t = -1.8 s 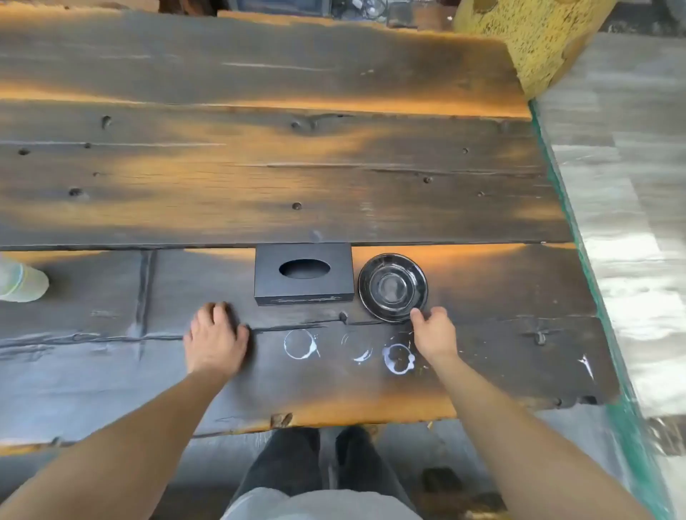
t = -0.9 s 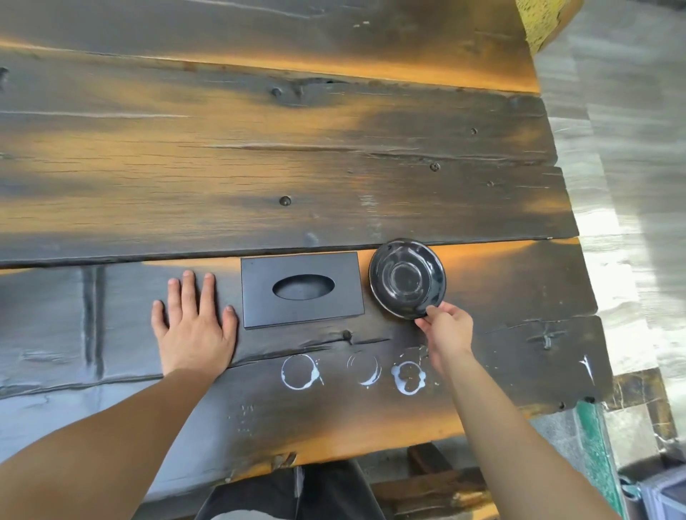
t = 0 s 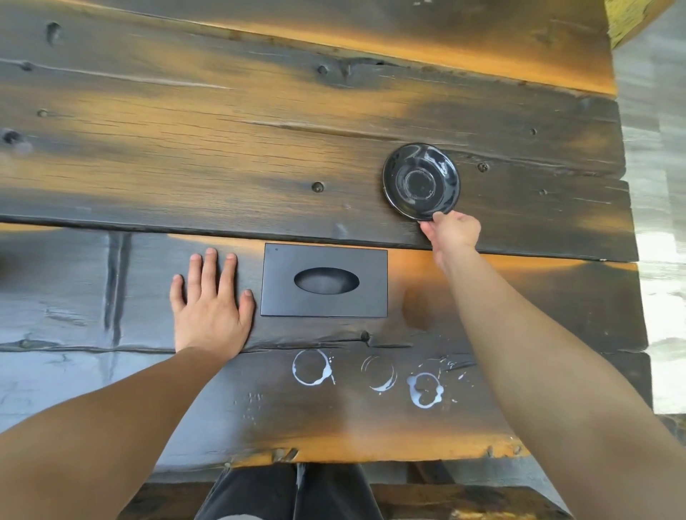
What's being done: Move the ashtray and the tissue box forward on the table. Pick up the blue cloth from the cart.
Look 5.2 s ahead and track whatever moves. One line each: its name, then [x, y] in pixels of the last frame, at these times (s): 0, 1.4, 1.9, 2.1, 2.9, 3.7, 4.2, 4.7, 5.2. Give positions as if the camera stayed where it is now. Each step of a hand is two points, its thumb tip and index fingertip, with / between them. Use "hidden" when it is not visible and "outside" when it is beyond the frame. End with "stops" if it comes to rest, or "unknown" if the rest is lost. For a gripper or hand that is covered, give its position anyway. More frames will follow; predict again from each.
black tissue box: [325, 281] [325, 256] [318, 176] [320, 172] [315, 170] [315, 170] [315, 170] hidden hidden
left hand: [243, 291]/[225, 258] [244, 290]/[226, 257] [243, 290]/[225, 256] [242, 290]/[225, 256] [243, 293]/[228, 260] [435, 457]/[427, 449] [524, 466]/[496, 466] [582, 427]/[568, 423] outside
right hand: [434, 220]/[440, 214] [346, 299]/[353, 266] [334, 211]/[339, 181] [336, 203]/[340, 174] [377, 276]/[384, 263] outside outside outside outside

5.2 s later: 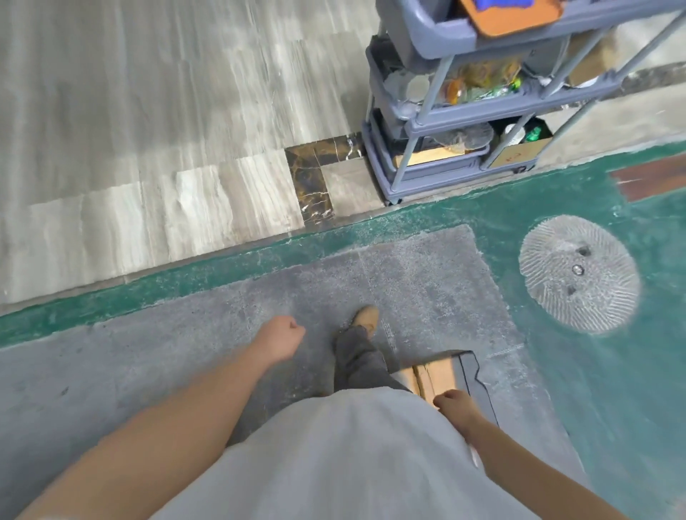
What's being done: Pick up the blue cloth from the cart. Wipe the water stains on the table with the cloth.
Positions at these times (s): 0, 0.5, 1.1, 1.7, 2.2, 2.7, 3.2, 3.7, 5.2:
blue cloth: [502, 3] [502, 3] [502, 3] [502, 3] outside outside outside [410, 149] outside
left hand: [293, 336]/[289, 341] [301, 235]/[299, 239] [417, 74]/[415, 82] [462, 26]/[447, 28] [468, 20]/[452, 12] [473, 20]/[454, 15] [459, 109]/[454, 120] [412, 262]/[421, 262] outside/[442, 516]
right hand: [440, 409]/[442, 416] [456, 269]/[456, 273] [496, 97]/[492, 104] outside outside outside outside [408, 119]/[420, 130] outside

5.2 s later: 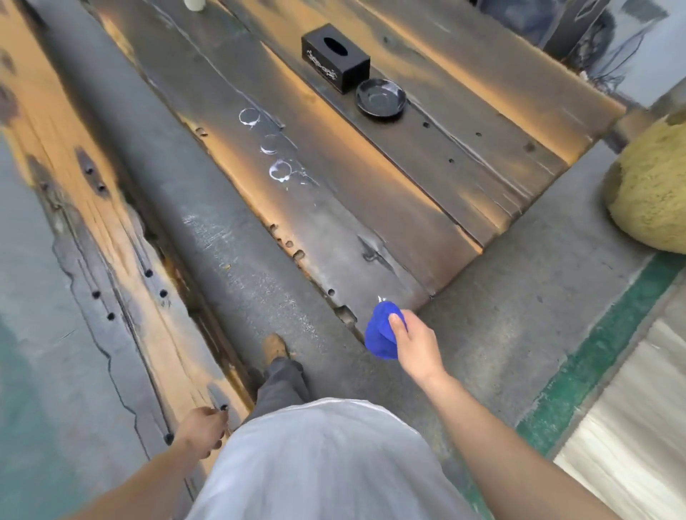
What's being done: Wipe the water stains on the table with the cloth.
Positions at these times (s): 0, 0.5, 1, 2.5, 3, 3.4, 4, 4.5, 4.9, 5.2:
blue cloth: [383, 330] [311, 269] [269, 155] [259, 102] [244, 134] [233, 146] [295, 124] [262, 146] [239, 167] [253, 153]
left hand: [218, 419]/[220, 436] [199, 239]/[201, 253] [176, 180]/[174, 188] [226, 97]/[236, 83] [226, 96]/[236, 82] [239, 111]/[252, 100] [239, 112]/[253, 100] [239, 112]/[253, 100] [238, 115]/[255, 103] [256, 131]/[274, 123]
right hand: [396, 318]/[391, 331] [329, 255]/[325, 270] [283, 144]/[281, 161] [239, 100]/[260, 95] [233, 132]/[251, 126] [227, 143]/[242, 143] [283, 118]/[301, 116] [252, 142]/[271, 139] [227, 164]/[242, 162] [248, 151]/[262, 153]

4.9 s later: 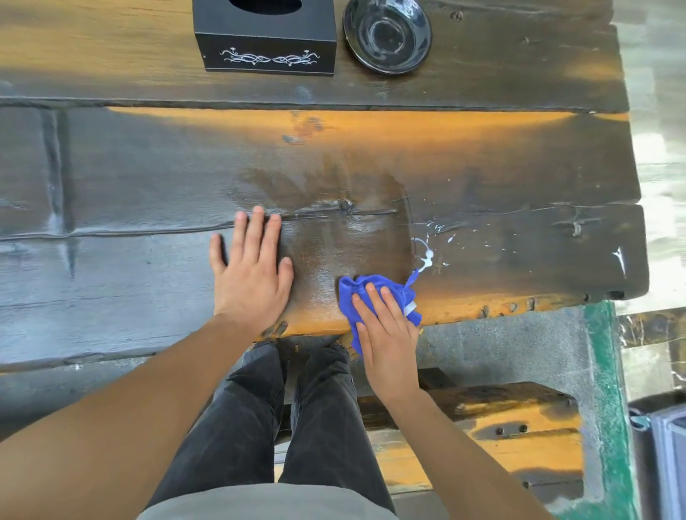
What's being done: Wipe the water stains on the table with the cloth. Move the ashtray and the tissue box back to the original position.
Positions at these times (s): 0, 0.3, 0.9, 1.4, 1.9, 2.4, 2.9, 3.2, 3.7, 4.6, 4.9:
blue cloth: [376, 308] [409, 284] [440, 189] [431, 265] [455, 303] [526, 195] [476, 261] [451, 292] [480, 160] stops
left hand: [282, 258]/[271, 217] [337, 249]/[329, 213] [338, 248]/[329, 211] [338, 249]/[330, 212] [365, 251]/[361, 214] [366, 250]/[359, 214] [365, 251]/[358, 215] [366, 252]/[360, 217] [289, 229]/[264, 195] [255, 205]/[218, 169] [255, 205]/[218, 168]
right hand: [363, 323]/[357, 298] [412, 292]/[401, 269] [409, 194]/[412, 168] [405, 276]/[408, 246] [457, 308]/[441, 288] [503, 200]/[506, 175] [452, 274]/[455, 245] [448, 304]/[431, 283] [462, 161]/[454, 140] [408, 69]/[411, 75] [403, 77]/[415, 69]

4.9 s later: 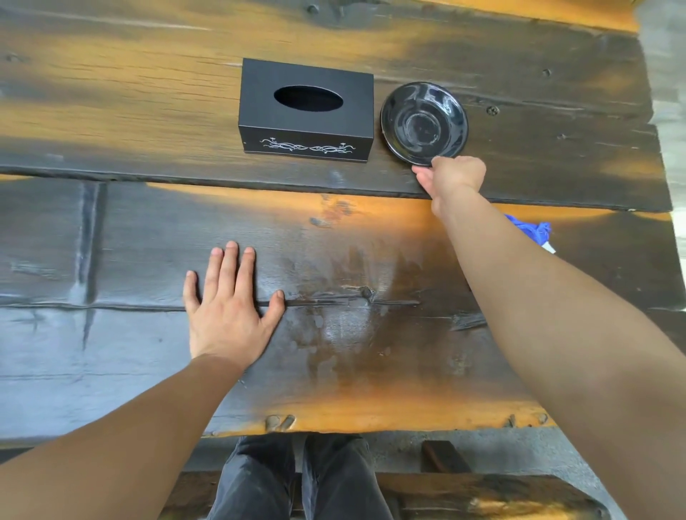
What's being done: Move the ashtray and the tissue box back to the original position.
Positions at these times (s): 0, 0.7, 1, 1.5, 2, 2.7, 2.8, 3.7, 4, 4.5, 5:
round black ashtray: [423, 124] [413, 228] [413, 239] stops
black tissue box: [307, 109] [307, 109] [307, 109] [307, 109] [307, 109] [299, 138] [298, 159] [294, 228] stops
blue cloth: [522, 241] [522, 241] [522, 241] [522, 241] [522, 241] [522, 241] [522, 241] [522, 241] [522, 241] [510, 254] [507, 278]
left hand: [275, 289]/[243, 247] [275, 289]/[244, 249] [275, 289]/[244, 249] [272, 291]/[246, 249] [230, 289]/[191, 242] [228, 290]/[192, 241] [228, 289]/[191, 241] [220, 288]/[190, 245] [222, 290]/[192, 247] [298, 350]/[288, 320] [331, 360]/[317, 318]
right hand: [437, 168]/[449, 160] [446, 259]/[446, 249] [451, 270]/[450, 254] [445, 241]/[458, 230] [322, 151]/[340, 101] [319, 176]/[327, 140] [319, 198]/[327, 162] [318, 264]/[327, 227] [363, 270]/[376, 237] [476, 266]/[490, 239] [476, 293]/[484, 276]

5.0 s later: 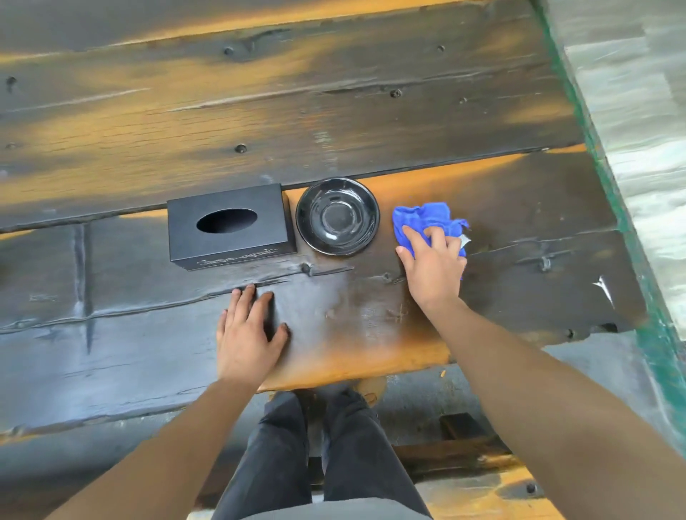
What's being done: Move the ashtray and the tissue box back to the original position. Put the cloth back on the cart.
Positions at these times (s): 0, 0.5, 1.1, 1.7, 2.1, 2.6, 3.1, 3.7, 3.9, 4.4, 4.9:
blue cloth: [429, 233] [428, 305] outside outside outside outside outside outside outside outside outside
left hand: [282, 328]/[267, 297] [296, 355]/[294, 338] [384, 382]/[378, 389] [551, 364]/[535, 364] [598, 329]/[592, 341] outside outside outside outside outside outside
right hand: [402, 251]/[409, 235] [416, 315]/[419, 300] [509, 507]/[511, 503] outside outside outside outside outside outside outside outside

